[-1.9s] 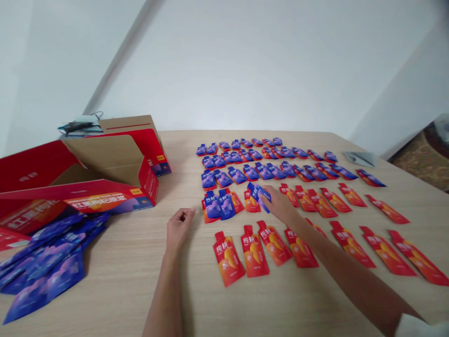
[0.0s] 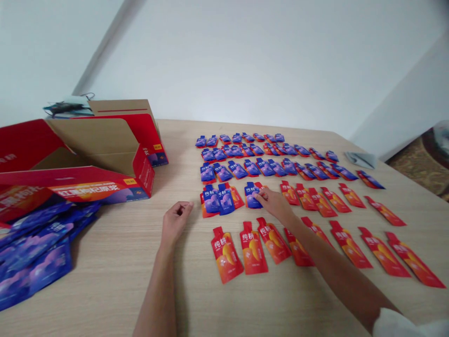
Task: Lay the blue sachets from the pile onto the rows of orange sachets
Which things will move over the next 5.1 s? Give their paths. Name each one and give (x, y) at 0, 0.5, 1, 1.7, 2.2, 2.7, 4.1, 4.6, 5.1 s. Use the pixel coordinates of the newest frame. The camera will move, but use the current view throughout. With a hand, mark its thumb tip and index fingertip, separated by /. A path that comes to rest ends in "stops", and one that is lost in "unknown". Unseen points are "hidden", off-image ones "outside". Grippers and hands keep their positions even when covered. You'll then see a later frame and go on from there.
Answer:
blue sachet: (51, 266) (51, 266) (51, 266) (48, 274) (67, 266) (186, 210) (268, 194) stops
right hand: (256, 195)/(260, 197) (246, 197)/(247, 197) (119, 264)/(113, 248) (35, 285)/(76, 246) (59, 275)/(77, 262) (193, 211)/(200, 211) (277, 194)/(278, 195) (238, 223)/(237, 227) (72, 298)/(69, 277)

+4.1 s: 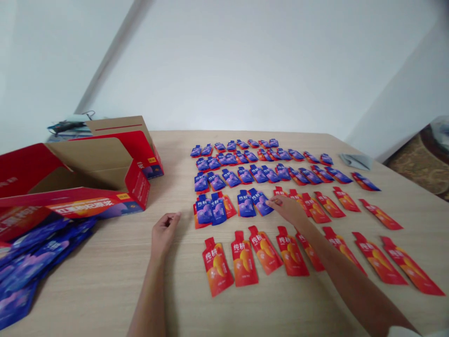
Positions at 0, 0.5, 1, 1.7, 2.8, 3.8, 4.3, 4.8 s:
blue sachet: (15, 305) (15, 305) (15, 305) (14, 331) (154, 220) (293, 198) (282, 198) (280, 198)
right hand: (269, 202)/(271, 202) (224, 236)/(224, 239) (64, 317)/(62, 296) outside (148, 226)/(151, 217) (298, 200)/(296, 196) (290, 198)/(287, 199) (291, 198)/(291, 197)

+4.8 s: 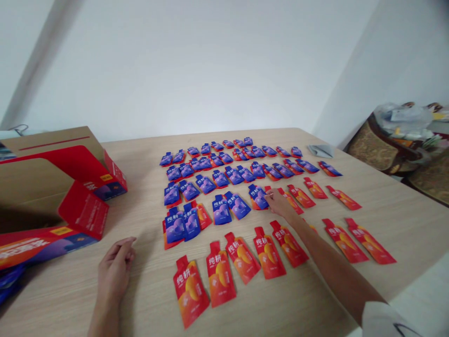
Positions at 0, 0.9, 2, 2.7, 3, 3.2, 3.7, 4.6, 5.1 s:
blue sachet: outside outside outside outside outside outside (130, 263) (285, 197) (275, 196)
left hand: (134, 240)/(133, 239) (134, 239)/(134, 239) (133, 242)/(136, 244) (133, 248)/(137, 252) (133, 248)/(138, 252) (135, 248)/(139, 253) (140, 243)/(140, 251) (142, 240)/(140, 241) (143, 235)/(140, 240)
right hand: (267, 196)/(267, 195) (264, 197)/(265, 197) (172, 285)/(174, 280) outside outside outside (129, 261)/(147, 255) (289, 199)/(290, 202) (281, 197)/(283, 202)

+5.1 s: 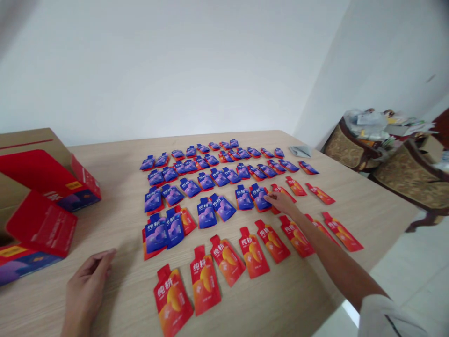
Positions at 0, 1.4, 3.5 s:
left hand: (117, 248)/(115, 254) (107, 256)/(114, 261) (102, 263)/(109, 270)
right hand: (265, 197)/(267, 202) outside (109, 229)/(122, 225)

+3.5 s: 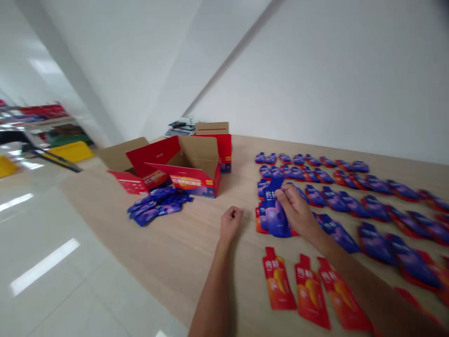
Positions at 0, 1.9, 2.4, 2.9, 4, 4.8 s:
blue sachet: (276, 209) outside outside hidden hidden hidden
blue sachet: hidden hidden (182, 195) (182, 195) (177, 205) (177, 198)
right hand: (276, 193)/(274, 194) (446, 256)/outside outside (404, 259)/(396, 251) (176, 206)/(178, 201) (183, 205)/(181, 205)

